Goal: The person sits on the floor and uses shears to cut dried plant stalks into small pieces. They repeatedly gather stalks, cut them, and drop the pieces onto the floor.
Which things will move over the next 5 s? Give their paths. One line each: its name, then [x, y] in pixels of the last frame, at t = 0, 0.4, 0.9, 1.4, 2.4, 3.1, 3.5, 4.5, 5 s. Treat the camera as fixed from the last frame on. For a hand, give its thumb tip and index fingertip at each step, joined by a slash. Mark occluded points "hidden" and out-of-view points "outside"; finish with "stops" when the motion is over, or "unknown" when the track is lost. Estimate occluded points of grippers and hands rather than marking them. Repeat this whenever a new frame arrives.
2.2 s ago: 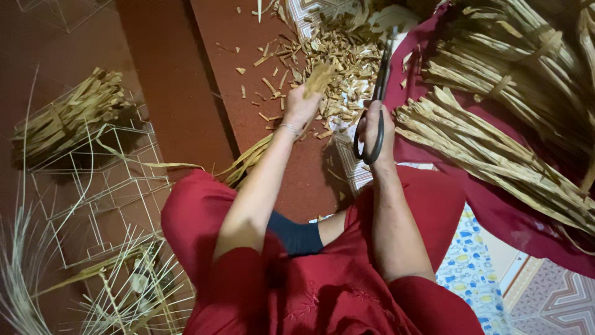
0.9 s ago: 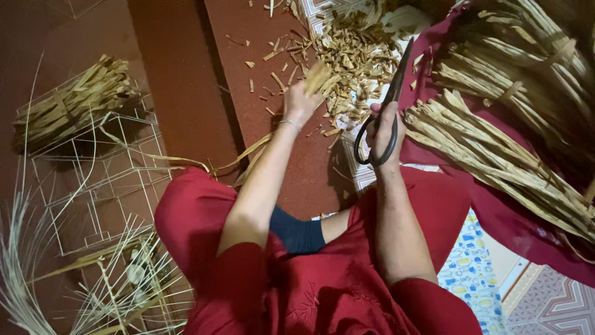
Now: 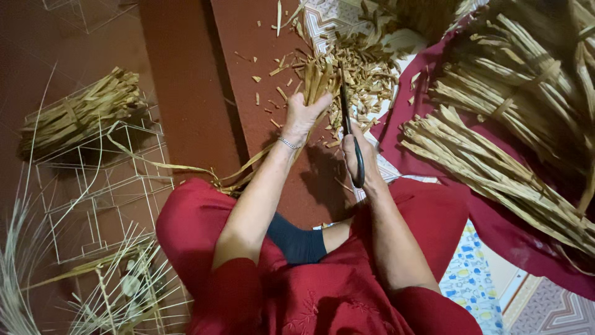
black metal shears: [348, 126] [347, 126] [347, 125] [370, 119] [353, 123] [348, 124] [351, 123] [327, 151] [301, 198]
handful of long dried stalks: [307, 112] [305, 111] [306, 111] [302, 116] [307, 111] [307, 110] [309, 108] hidden [282, 79]
right hand: [347, 135]/[347, 120] [344, 136]/[345, 128] [343, 136]/[345, 126] [367, 127]/[357, 128] [354, 131]/[347, 137] [348, 130]/[344, 133] [352, 131]/[344, 137] [319, 156]/[338, 115] [294, 132]/[293, 120]

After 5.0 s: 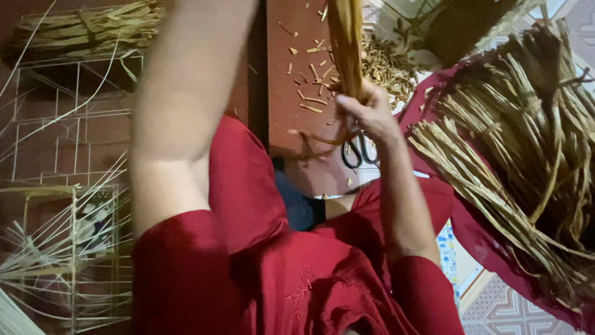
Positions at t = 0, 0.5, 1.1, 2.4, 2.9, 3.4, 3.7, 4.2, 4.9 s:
black metal shears: [353, 136] [353, 136] [353, 136] [360, 142] [418, 133] [420, 97] [426, 100] [388, 154] [372, 140]
handful of long dried stalks: [346, 47] [304, 41] [361, 98] [336, 75] [334, 75] [338, 77] [335, 75] [319, 42] [311, 41]
right hand: [339, 98]/[337, 88] [403, 107]/[408, 94] [407, 93]/[397, 82] [363, 161]/[375, 146] [418, 143]/[408, 147] [408, 115]/[419, 94] [418, 112]/[407, 107] [391, 165]/[373, 151] [396, 151]/[357, 136]

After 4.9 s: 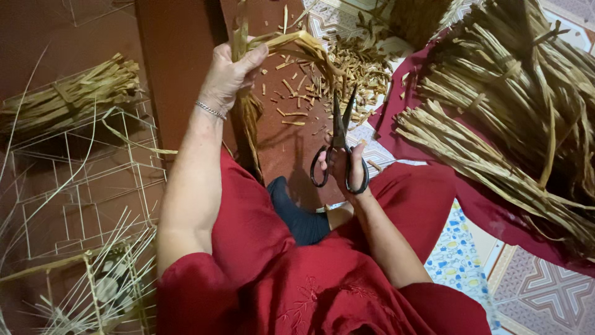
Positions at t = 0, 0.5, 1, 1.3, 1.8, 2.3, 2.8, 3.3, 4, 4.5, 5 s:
black metal shears: [339, 140] [351, 131] [338, 149] [343, 136] [334, 133] [331, 135] [334, 133] [335, 120] [321, 161] [361, 158] [361, 158]
handful of long dried stalks: [244, 67] [240, 72] [236, 74] [238, 77] [236, 70] [254, 69] [257, 69] [273, 78] [275, 77] [363, 127] [520, 140]
left hand: [263, 50]/[264, 56] [260, 58]/[260, 58] [254, 50]/[252, 59] [259, 54]/[257, 64] [255, 45]/[253, 58] [270, 40]/[271, 53] [276, 44]/[274, 59] [295, 60]/[293, 66] [297, 70]/[290, 59] [368, 133]/[369, 111] [352, 125]/[349, 95]
right hand: [365, 144]/[326, 139] [361, 131]/[337, 130] [331, 152]/[334, 148] [324, 146]/[350, 125] [327, 140]/[339, 134] [328, 145]/[337, 128] [333, 142]/[339, 126] [324, 124]/[344, 105] [327, 170]/[327, 158] [327, 147]/[336, 124] [547, 137]/[534, 135]

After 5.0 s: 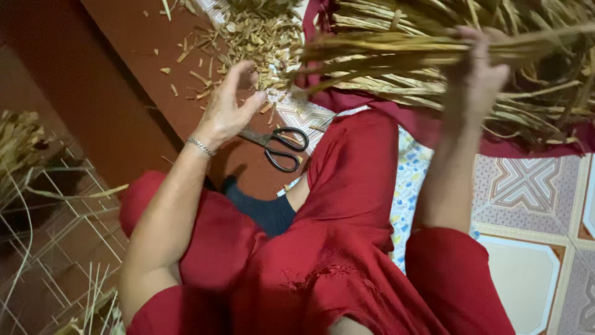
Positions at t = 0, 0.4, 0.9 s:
handful of long dried stalks: [451, 50] [457, 81] [443, 85]
left hand: [266, 96]/[251, 61] [262, 136]/[260, 114] [234, 138]/[238, 135]
right hand: [476, 39]/[465, 39] [487, 71]/[484, 81] [449, 90]/[448, 101]

